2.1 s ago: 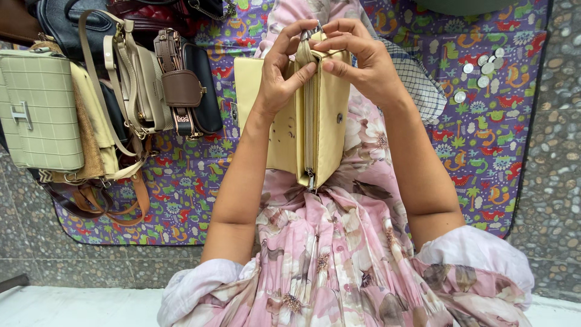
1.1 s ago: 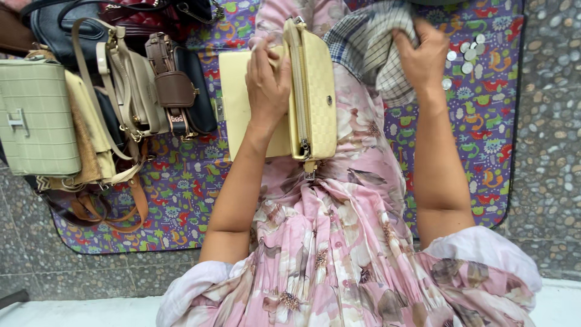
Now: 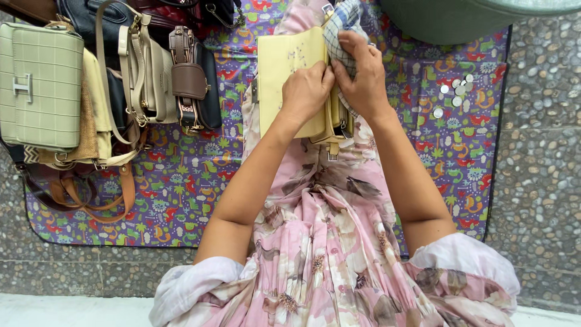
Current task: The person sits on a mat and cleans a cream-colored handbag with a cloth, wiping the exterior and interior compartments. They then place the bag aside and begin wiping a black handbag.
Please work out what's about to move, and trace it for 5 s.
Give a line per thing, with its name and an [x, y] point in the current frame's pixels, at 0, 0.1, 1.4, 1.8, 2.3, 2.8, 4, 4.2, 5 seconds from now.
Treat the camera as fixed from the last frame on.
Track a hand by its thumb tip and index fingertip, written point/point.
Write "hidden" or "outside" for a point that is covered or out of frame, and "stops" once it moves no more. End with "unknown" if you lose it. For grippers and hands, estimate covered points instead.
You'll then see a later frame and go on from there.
cream-colored flap handbag: [313, 91] [313, 92] [318, 92] [325, 90] [324, 90] [322, 96] [327, 88] stops
blue and white checkered cloth: [345, 32] [346, 33] [360, 65] [370, 57] [356, 83] [345, 40] [366, 95] [361, 126] [365, 48]
left hand: [332, 68]/[323, 77] [330, 68]/[322, 77] [330, 68]/[323, 81] [331, 68]/[327, 79] [334, 69]/[327, 79] [330, 72]/[325, 81] [331, 70]/[325, 82] [330, 71]/[322, 84] [334, 89]/[346, 82]
right hand: [335, 61]/[340, 36] [335, 65]/[338, 49] [346, 120]/[341, 118] [402, 26]/[391, 18] [354, 118]/[351, 93] [337, 66]/[347, 42] [347, 109]/[344, 108] [368, 136]/[352, 133] [371, 61]/[357, 42]

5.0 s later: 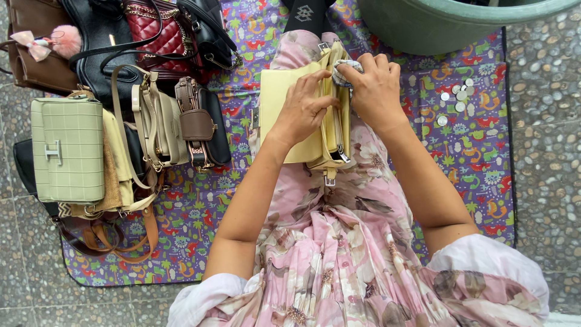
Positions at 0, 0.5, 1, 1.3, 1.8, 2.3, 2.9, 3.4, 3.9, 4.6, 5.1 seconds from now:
blue and white checkered cloth: [347, 73] [354, 79] [351, 110] [365, 63] [367, 80] [354, 103] [358, 100] [342, 77] [370, 153] [371, 116] [345, 74]
left hand: [326, 112]/[336, 104] [335, 116]/[335, 96] [332, 117]/[329, 106] stops
right hand: [356, 82]/[340, 68] [342, 92]/[347, 89] [361, 111]/[344, 112] [346, 77]/[346, 74] [375, 83]/[357, 80] [350, 124]/[344, 127] [342, 119]/[343, 114] [345, 90]/[339, 76] [357, 140]/[340, 137] [341, 137]/[343, 131] [339, 90]/[342, 81]

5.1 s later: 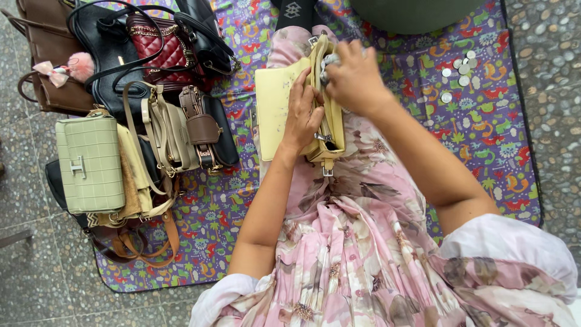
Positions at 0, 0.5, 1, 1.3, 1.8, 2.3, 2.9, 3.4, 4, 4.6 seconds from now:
blue and white checkered cloth: [334, 65] [360, 111] [346, 102] [357, 99] [362, 85] [359, 80] [352, 91] [350, 99] [349, 93] [377, 62]
left hand: [319, 107]/[318, 100] [315, 111]/[314, 105] [304, 117]/[303, 95] [303, 118]/[299, 80] [317, 114]/[301, 81] [311, 115]/[302, 81] [314, 112]/[301, 77] [304, 107]/[304, 78] [306, 107]/[305, 78] [318, 120]/[308, 77]
right hand: [330, 82]/[332, 72] [344, 159]/[339, 151] [324, 122]/[316, 108] [320, 118]/[318, 89] [318, 74]/[318, 48] [316, 78]/[312, 51] [318, 100]/[317, 90] [321, 130]/[311, 121] [323, 123]/[314, 114] [318, 111]/[311, 99]

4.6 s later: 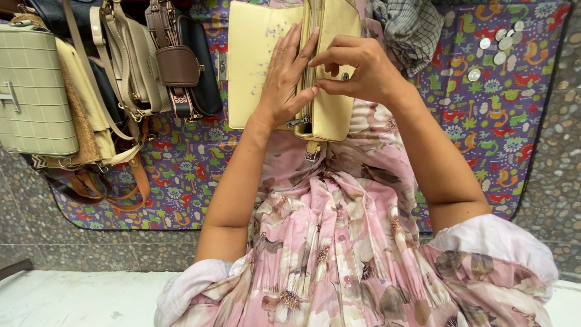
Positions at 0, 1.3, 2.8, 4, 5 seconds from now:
cream-colored flap handbag: [304, 67] [301, 69] [298, 73] [349, 42] [357, 44]
blue and white checkered cloth: [409, 32] [409, 32] [394, 9] [420, 5] [401, 21]
left hand: [319, 91]/[315, 31] [317, 93]/[313, 33] [226, 62]/[225, 58] [311, 74]/[307, 35] [318, 77]/[313, 49]
right hand: [320, 82]/[314, 65] [321, 59]/[316, 52] [413, 6]/[422, 14] [403, 4]/outside [314, 17]/outside

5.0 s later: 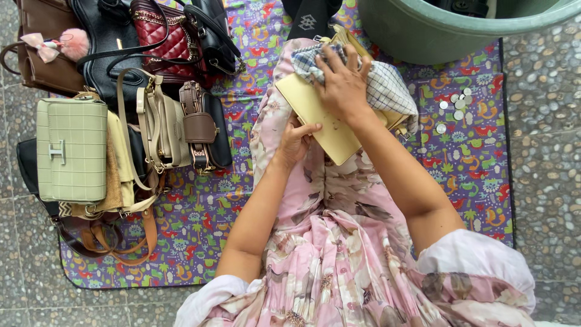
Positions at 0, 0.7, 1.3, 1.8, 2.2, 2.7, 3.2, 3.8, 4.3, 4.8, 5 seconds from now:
cream-colored flap handbag: [345, 102] [347, 99] [342, 95] [345, 86] [342, 92] [341, 90] [338, 98] [332, 95] [338, 97] stops
blue and white checkered cloth: [374, 82] [368, 79] [373, 81] [364, 109] [363, 99] [368, 111] [355, 99] [378, 115] [374, 113] [373, 95] [377, 100]
left hand: [316, 127]/[311, 107] [320, 126]/[317, 104] [317, 117]/[314, 100] [299, 107]/[307, 101] [284, 102]/[302, 100] [290, 97]/[313, 99] [281, 96]/[305, 96] [287, 93]/[305, 97] [305, 113]/[308, 104] stops
right hand: [311, 84]/[315, 61] [324, 85]/[327, 59] [323, 79]/[328, 64] [330, 138]/[322, 124] [309, 113]/[307, 91] [329, 149]/[316, 139] [305, 126]/[289, 110] [350, 167]/[338, 161] [322, 128]/[319, 105] [304, 76]/[308, 50] [318, 90]/[323, 61]

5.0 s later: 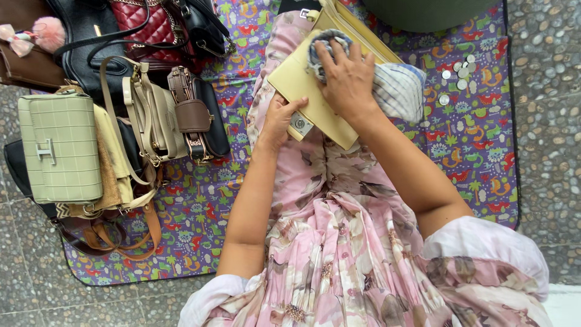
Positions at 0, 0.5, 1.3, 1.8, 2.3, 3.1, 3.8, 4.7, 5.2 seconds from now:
cream-colored flap handbag: [340, 76] [341, 81] [340, 78] [339, 79] [343, 76] [347, 78] [347, 74] [345, 79] [313, 86]
blue and white checkered cloth: [381, 82] [394, 97] [375, 82] [380, 72] [370, 77] [395, 94] [394, 88] [408, 108] [385, 108]
left hand: [305, 99]/[304, 88] [308, 101]/[306, 88] [305, 106]/[302, 92] [308, 102]/[307, 90] [311, 98]/[309, 86] [313, 97]/[310, 86] [315, 95]/[314, 85] [306, 99]/[304, 87] [276, 89]/[272, 71]
right hand: [316, 74]/[319, 41] [361, 101]/[374, 91] [297, 91]/[284, 74] [324, 60]/[321, 30] [369, 87]/[367, 72] [391, 110]/[397, 92] [360, 87]/[368, 62] [424, 73]/[420, 66] [366, 97]/[362, 80]

